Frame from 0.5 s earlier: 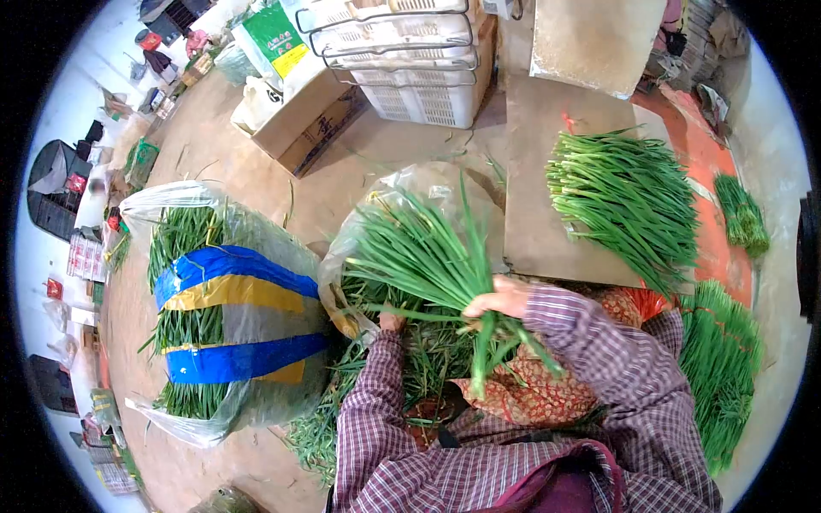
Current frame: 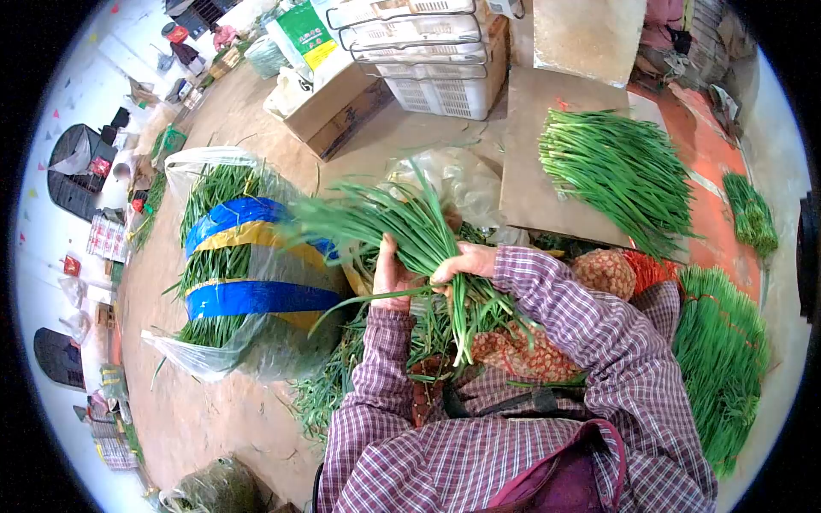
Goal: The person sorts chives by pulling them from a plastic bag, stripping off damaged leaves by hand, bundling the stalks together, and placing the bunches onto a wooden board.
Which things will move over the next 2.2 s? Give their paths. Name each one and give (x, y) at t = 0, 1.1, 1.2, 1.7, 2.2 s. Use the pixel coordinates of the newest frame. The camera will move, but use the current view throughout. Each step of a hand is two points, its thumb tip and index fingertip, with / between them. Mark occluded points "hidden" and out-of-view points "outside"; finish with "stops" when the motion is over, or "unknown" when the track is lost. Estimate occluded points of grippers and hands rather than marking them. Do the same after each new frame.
bunch of green chives: (413, 244) (298, 218) (318, 232) (479, 256) (436, 259)
left hand: (396, 237)/(418, 215) (326, 195)/(342, 195) (395, 211)/(397, 206) (371, 277)/(368, 244) (456, 278)/(449, 253)
right hand: (435, 273)/(429, 277) (474, 302)/(454, 284) (457, 231)/(421, 257) (444, 204)/(440, 199) (446, 262)/(444, 203)

